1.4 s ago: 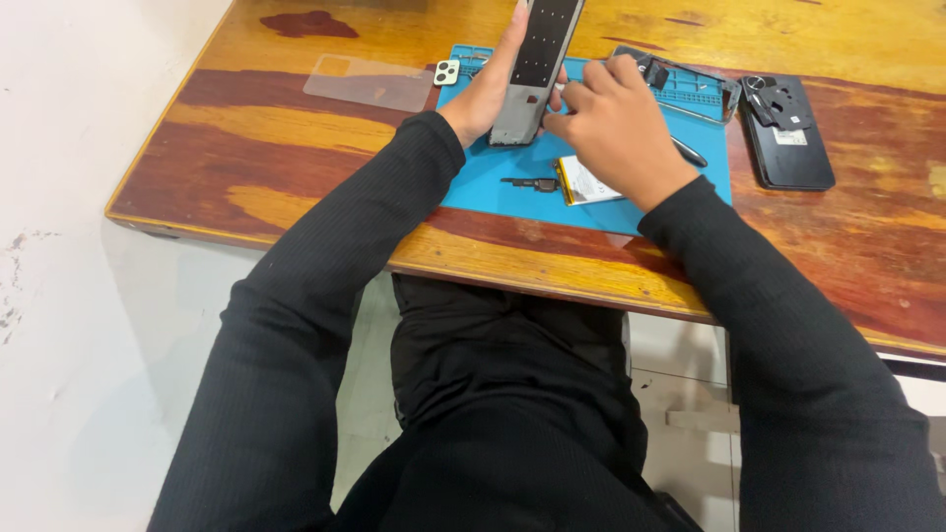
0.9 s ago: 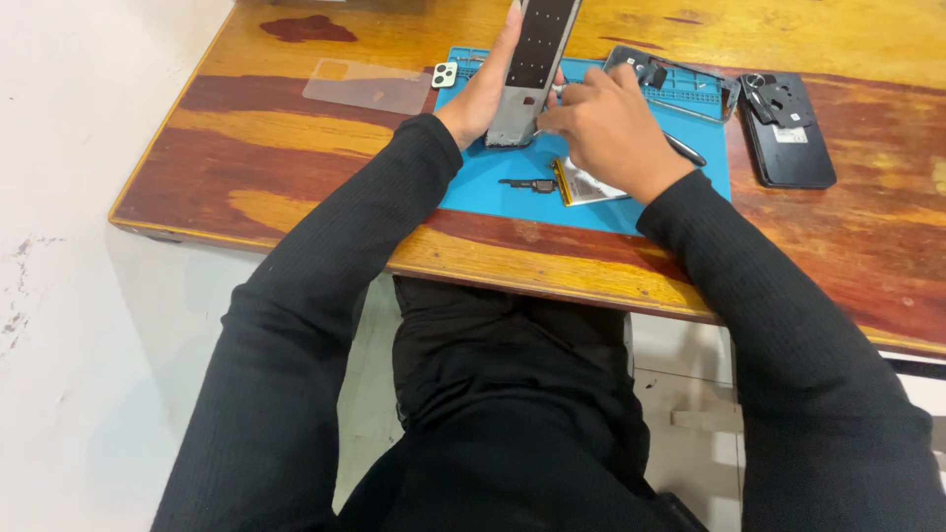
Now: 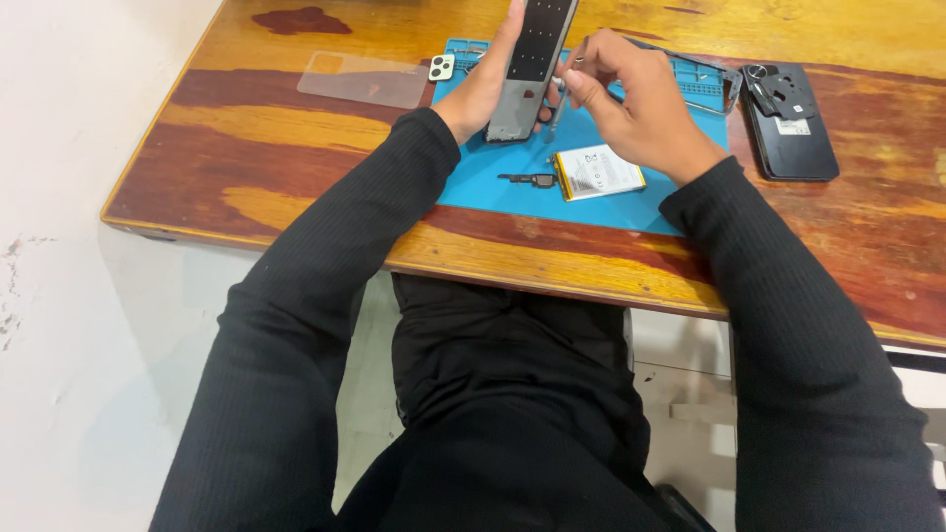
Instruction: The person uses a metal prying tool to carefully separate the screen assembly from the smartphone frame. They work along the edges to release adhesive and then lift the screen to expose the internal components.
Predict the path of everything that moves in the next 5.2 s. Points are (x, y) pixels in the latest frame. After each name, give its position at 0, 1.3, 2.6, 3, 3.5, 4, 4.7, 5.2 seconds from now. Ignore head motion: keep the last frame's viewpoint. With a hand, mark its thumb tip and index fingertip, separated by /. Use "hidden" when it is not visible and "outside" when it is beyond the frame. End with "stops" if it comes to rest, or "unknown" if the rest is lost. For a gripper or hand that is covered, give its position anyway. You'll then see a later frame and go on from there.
black and silver smartphone frame: (532, 59) (533, 62) (532, 64) (523, 61) (502, 58) (509, 57) (481, 42) (527, 80)
metal prying tool: (565, 92) (570, 74) (575, 69) (617, 20) (543, 69) (548, 59) (539, 78) (561, 62)
left hand: (508, 7)/(561, 72) (510, 10)/(562, 68) (507, 28)/(564, 30) outside/(553, 22) outside/(535, 5) (516, 6)/outside outside outside/(549, 40)
right hand: (567, 78)/(583, 81) (568, 68)/(575, 68) (571, 69)/(582, 77) (617, 35)/(617, 16) (544, 133)/(528, 103) (545, 118)/(552, 100) (553, 120)/(548, 81) (566, 107)/(558, 64)

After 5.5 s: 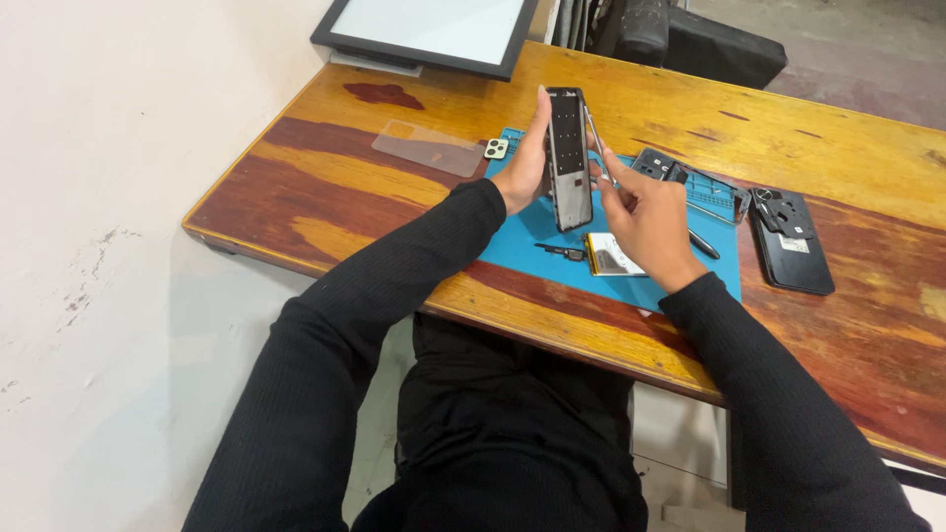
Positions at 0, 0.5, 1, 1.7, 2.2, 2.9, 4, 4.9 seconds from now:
black and silver smartphone frame: (569, 160) (558, 155) (558, 157) (561, 167) (563, 170) (565, 166) (564, 178) (562, 178)
metal prying tool: (603, 152) (606, 154) (608, 146) (591, 171) (592, 170) stops
left hand: (535, 91)/(594, 129) (528, 84)/(591, 116) (531, 90)/(579, 90) (574, 122)/(581, 99) (582, 129)/(581, 101) (588, 130)/(587, 101) (540, 86)/(609, 114) (539, 85)/(605, 114)
right hand: (603, 182)/(605, 146) (607, 173)/(609, 146) (614, 170)/(613, 146) (589, 182)/(578, 190) (595, 175)/(581, 196) (594, 176)/(587, 195) (600, 182)/(592, 189) (601, 177)/(596, 182)

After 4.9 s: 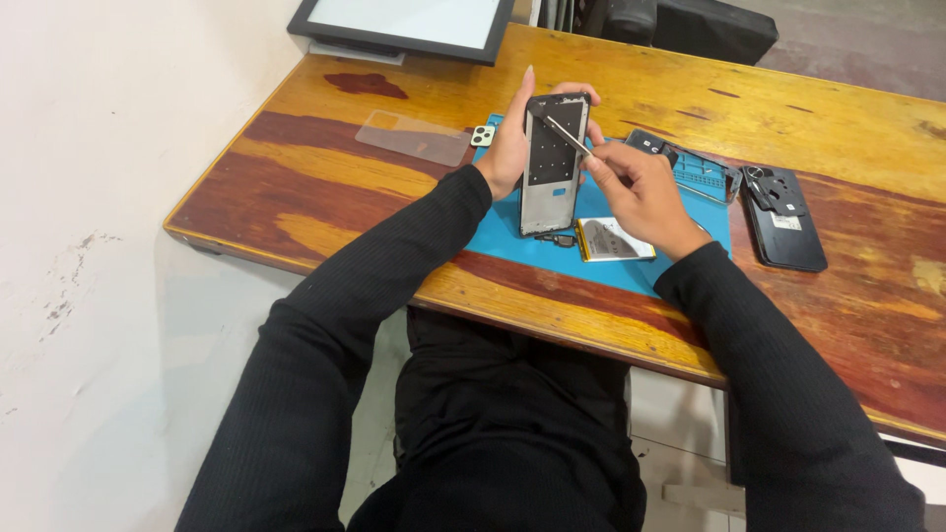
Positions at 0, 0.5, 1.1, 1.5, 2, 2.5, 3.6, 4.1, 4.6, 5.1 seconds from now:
black and silver smartphone frame: (551, 166) (553, 167) (550, 166) (554, 163) (552, 164) (555, 165) (538, 151) stops
metal prying tool: (582, 149) (581, 149) (578, 152) (586, 143) (589, 140) (588, 142) (571, 160) (629, 171) (615, 181) (614, 182)
left hand: (525, 69)/(594, 97) (527, 71)/(596, 101) (523, 71)/(595, 101) (524, 66)/(594, 96) (522, 68)/(592, 98) (527, 68)/(597, 100) (509, 57)/(582, 88) (515, 55)/(577, 81) stops
right hand: (592, 163)/(587, 168) (589, 164)/(586, 174) (586, 167)/(578, 187) (595, 154)/(588, 155) (601, 148)/(597, 157) (594, 149)/(584, 156) (584, 175)/(590, 168) (587, 164)/(579, 159) (586, 168)/(577, 150) (584, 167)/(575, 149)

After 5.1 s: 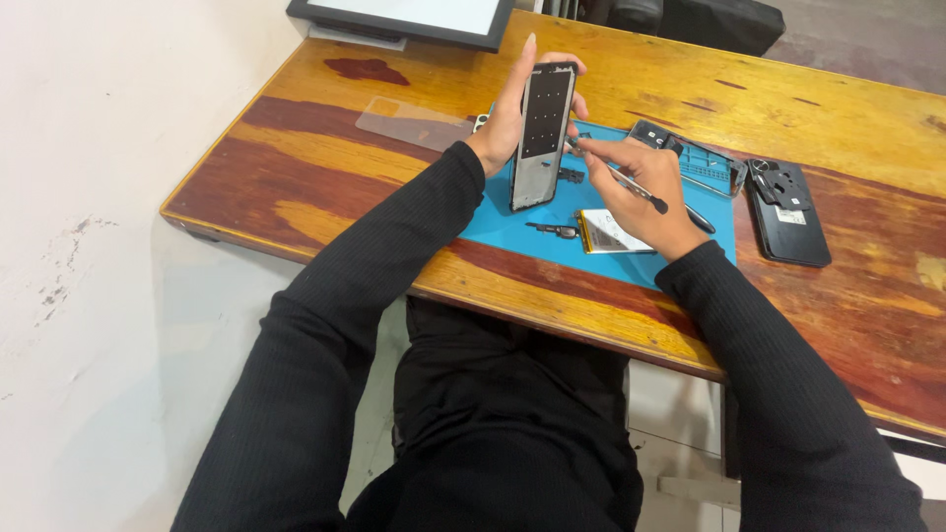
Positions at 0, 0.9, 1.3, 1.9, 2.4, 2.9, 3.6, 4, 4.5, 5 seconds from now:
right hand: (587, 159)/(579, 140) (587, 156)/(579, 137) (590, 155)/(580, 139) (584, 163)/(574, 152) (578, 174)/(569, 162) (576, 155)/(573, 150) stops

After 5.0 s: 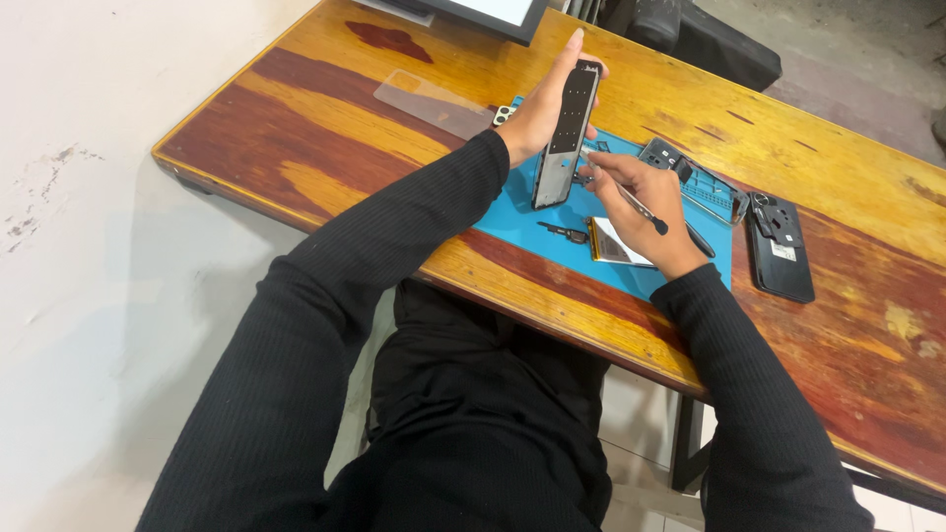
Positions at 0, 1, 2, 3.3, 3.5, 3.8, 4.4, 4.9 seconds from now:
right hand: (597, 173)/(590, 155) (602, 171)/(605, 187) (597, 185)/(595, 203) (588, 196)/(595, 210) (585, 191)/(595, 205) (584, 191)/(594, 208) (588, 188)/(596, 205) (588, 186)/(592, 200)

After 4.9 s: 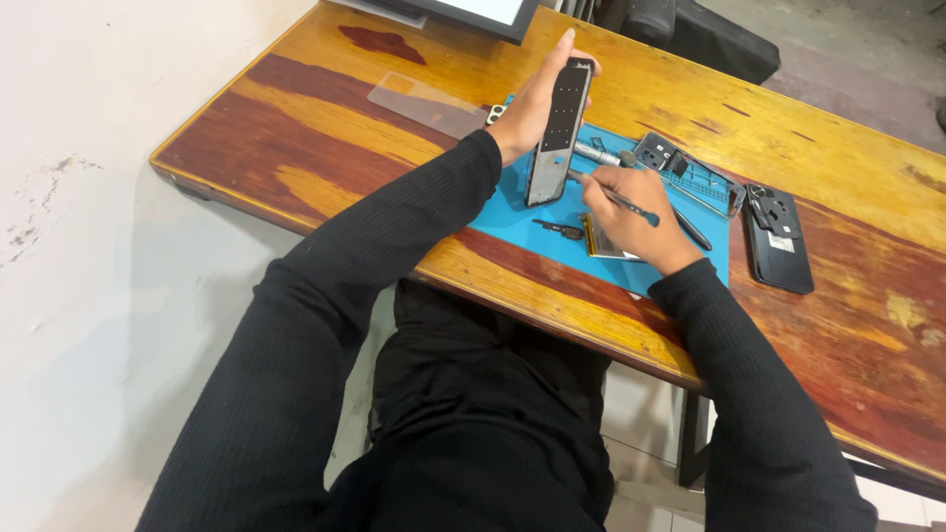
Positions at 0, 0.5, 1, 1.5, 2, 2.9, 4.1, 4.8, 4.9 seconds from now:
metal prying tool: (613, 198) (614, 196) (611, 192) (628, 139) (621, 153) (618, 169) (623, 166) (629, 145) (626, 145)
left hand: (557, 44)/(595, 75) (560, 42)/(598, 72) (557, 40)/(595, 73) (569, 54)/(600, 78) (568, 46)/(596, 74) (559, 38)/(593, 72) (560, 41)/(600, 71) (576, 46)/(622, 72) (577, 47)/(620, 73)
right hand: (583, 181)/(587, 195) (581, 183)/(589, 199) (582, 163)/(594, 181) (608, 103)/(609, 124) (601, 121)/(608, 145) (595, 142)/(594, 167) (598, 134)/(599, 165) (612, 106)/(629, 123) (610, 111)/(631, 128)

